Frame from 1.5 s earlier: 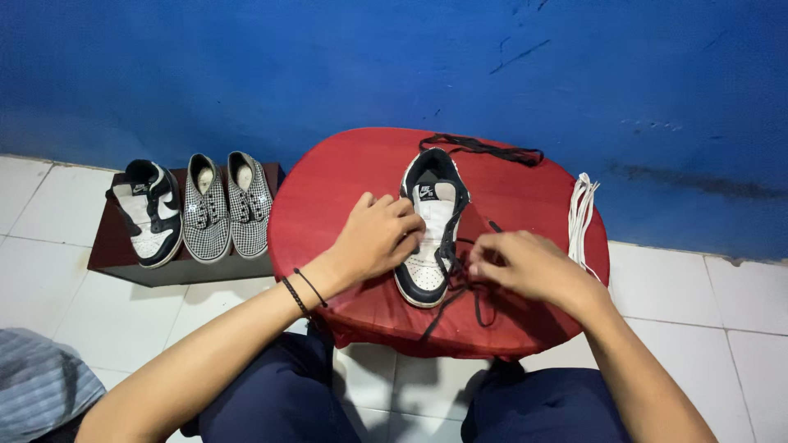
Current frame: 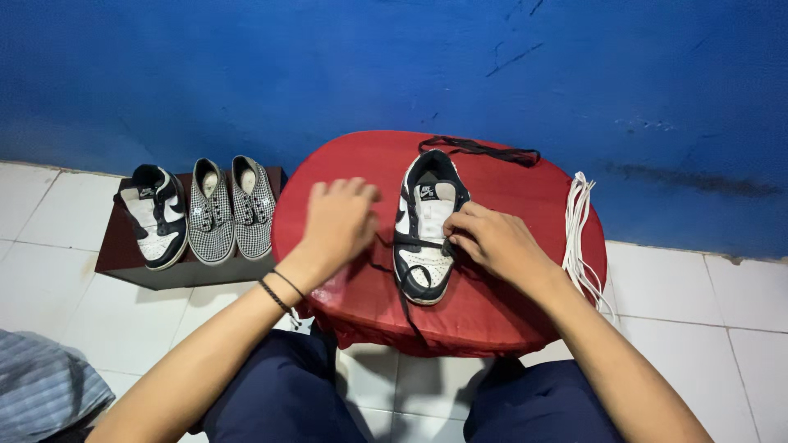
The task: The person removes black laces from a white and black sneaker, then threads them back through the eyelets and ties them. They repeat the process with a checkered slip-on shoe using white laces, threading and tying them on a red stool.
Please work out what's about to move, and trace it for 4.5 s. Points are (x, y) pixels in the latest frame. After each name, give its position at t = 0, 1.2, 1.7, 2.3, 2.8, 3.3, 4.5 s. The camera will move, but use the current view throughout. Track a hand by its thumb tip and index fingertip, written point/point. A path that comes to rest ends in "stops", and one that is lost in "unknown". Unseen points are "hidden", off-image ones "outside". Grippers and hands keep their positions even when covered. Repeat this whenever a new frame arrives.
black shoelace: (404, 268) (402, 244) (378, 237) (352, 233) (342, 229) (372, 238) (344, 234)
left hand: (371, 216)/(373, 199) (379, 220)/(374, 211) (333, 211)/(324, 194) (437, 249)/(437, 238) (418, 233)/(415, 229) (352, 199)/(344, 196) (432, 232)/(443, 220)
right hand: (453, 239)/(450, 229) (452, 239)/(450, 231) (451, 240)/(449, 231) (451, 242)/(450, 230) (455, 240)/(452, 230) (455, 240)/(452, 232) (436, 233)/(437, 230)

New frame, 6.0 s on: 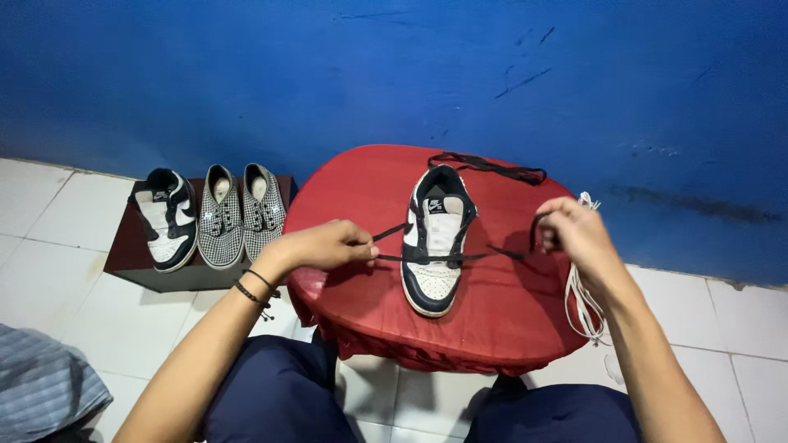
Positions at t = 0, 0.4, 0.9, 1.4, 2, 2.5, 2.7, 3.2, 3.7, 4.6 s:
black shoelace: (449, 257) (455, 271) (445, 274) (448, 268) (435, 268) (440, 258) (440, 260) (442, 262) (482, 199) (552, 173)
left hand: (379, 252)/(373, 261) (391, 230)/(388, 220) (390, 230)/(390, 226) (363, 227)/(357, 220) (388, 208)/(385, 206) (443, 225)/(442, 223) (442, 227)/(440, 222) (445, 229)/(440, 214) (478, 224)/(474, 231) (385, 172)/(388, 181)
right hand: (546, 220)/(538, 215) (521, 250)/(524, 229) (501, 255)/(503, 251) (505, 225)/(509, 225) (466, 224)/(460, 222) (453, 224)/(448, 220) (451, 225)/(446, 220) (450, 221)/(442, 214) (523, 150)/(513, 147) (762, 118)/(759, 118)

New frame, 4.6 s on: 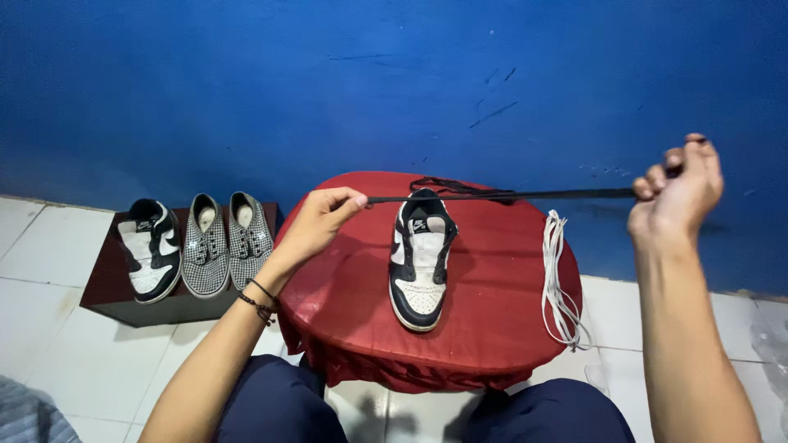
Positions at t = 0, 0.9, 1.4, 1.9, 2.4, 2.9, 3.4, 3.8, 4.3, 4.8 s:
white and black sneaker: (421, 260) (421, 260) (421, 260) (421, 260) (421, 260) (421, 260) (421, 260) (421, 260) (386, 263) (174, 221)
black shoelace: (517, 194) (465, 262) (467, 288) (456, 257) (468, 178) (467, 184) (466, 189) (453, 197) stops
left hand: (363, 199)/(367, 207) (453, 248)/(455, 208) (448, 269)/(445, 247) (443, 239)/(437, 234) (423, 168)/(413, 171) (429, 173)/(425, 170) (431, 181)/(429, 175) (404, 188)/(404, 181) (402, 262)/(392, 251) (340, 243)/(266, 178)
right hand: (694, 142)/(691, 141) (465, 230)/(460, 224) (451, 256)/(461, 250) (445, 268)/(436, 273) (525, 182)/(520, 203) (514, 187)/(512, 181) (509, 196)/(512, 187) (494, 211)/(498, 199) (409, 265)/(417, 237) (311, 205)/(330, 167)

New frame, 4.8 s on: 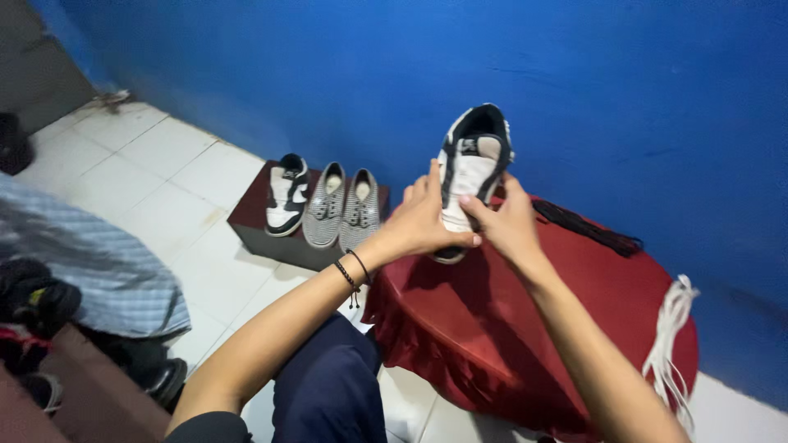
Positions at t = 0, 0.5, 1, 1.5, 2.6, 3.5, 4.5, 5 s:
white and black sneaker: (470, 178) (290, 169) (227, 207) (248, 196) (246, 180) (268, 200) stops
checkered shoe: (361, 212) (361, 212) (361, 212) (361, 212) (361, 212) (361, 212) (360, 217) (346, 201)
left hand: (478, 242)/(430, 160) (303, 210)/(257, 161) (246, 234)/(199, 204) (261, 226)/(223, 193) (250, 193)/(222, 176) (399, 252)/(408, 237) (348, 264)/(360, 244) (330, 237)/(337, 223)
right hand: (463, 197)/(489, 167) (330, 210)/(338, 183) (304, 244)/(310, 221) (300, 243)/(307, 226) (328, 219)/(330, 203) (429, 261)/(426, 249) (400, 248)/(397, 229) (372, 247)/(361, 212)

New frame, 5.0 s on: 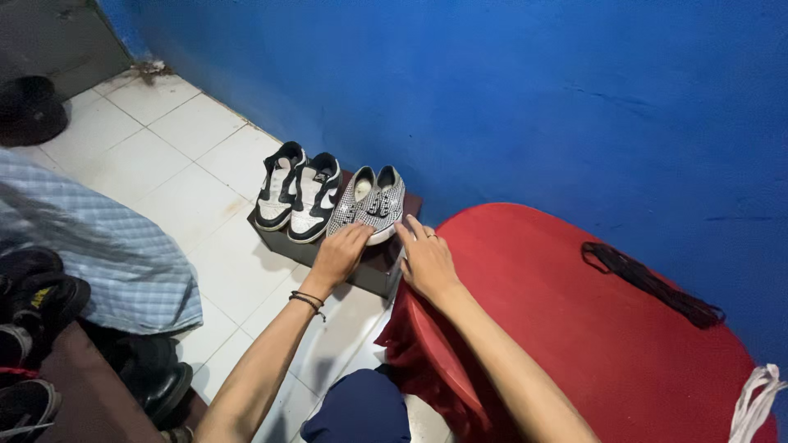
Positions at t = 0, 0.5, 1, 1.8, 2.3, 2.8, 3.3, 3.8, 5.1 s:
checkered shoe: (382, 206) (464, 180) (636, 317) (656, 384) (663, 382) (699, 418) (693, 426) (706, 438) (699, 430)
white shoelace: (754, 406) (754, 406) (754, 406) (754, 406) (754, 406) (754, 406) outside hidden outside
left hand: (361, 244)/(370, 230) (410, 242)/(425, 230) (560, 357)/(594, 355) outside outside outside outside outside (674, 382)/(690, 390)
right hand: (405, 261)/(399, 223) (465, 233)/(451, 203) (636, 371)/(620, 344) outside/(641, 415) outside/(655, 413) outside outside outside outside

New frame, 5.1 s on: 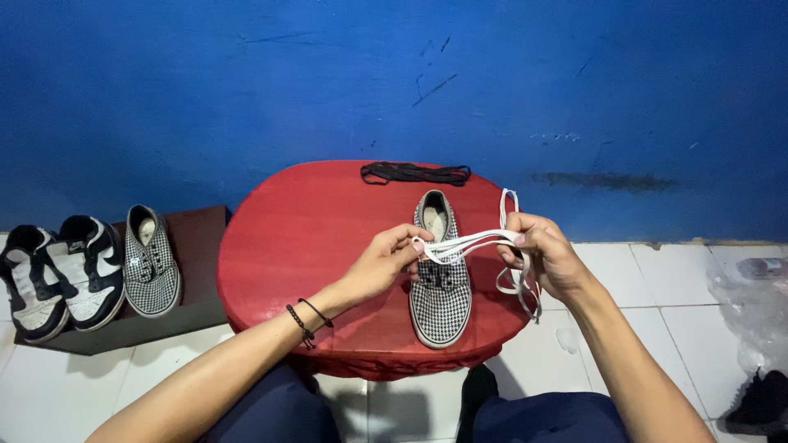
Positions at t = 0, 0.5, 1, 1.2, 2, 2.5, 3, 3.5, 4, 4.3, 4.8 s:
white shoelace: (486, 242) (487, 236) (475, 237) (473, 237) (434, 276) (466, 264) (468, 269) (441, 278) (440, 258) (437, 257) (440, 284)
left hand: (419, 245)/(433, 243) (400, 228)/(410, 223) (388, 217)/(397, 214) (387, 218)/(396, 215) (357, 223)/(367, 223) (338, 239)/(343, 244) (340, 274)/(342, 276) (340, 268)/(351, 252) (428, 256)/(439, 287) (423, 244)/(444, 255) (431, 251)/(434, 258)
right hand: (518, 238)/(521, 246) (504, 237)/(506, 246) (486, 237)/(489, 250) (484, 239)/(478, 249) (458, 250)/(461, 255) (545, 200)/(545, 199) (566, 205)/(562, 200) (478, 251)/(476, 248) (441, 276)/(436, 274) (429, 287)/(427, 284) (440, 270)/(438, 271)

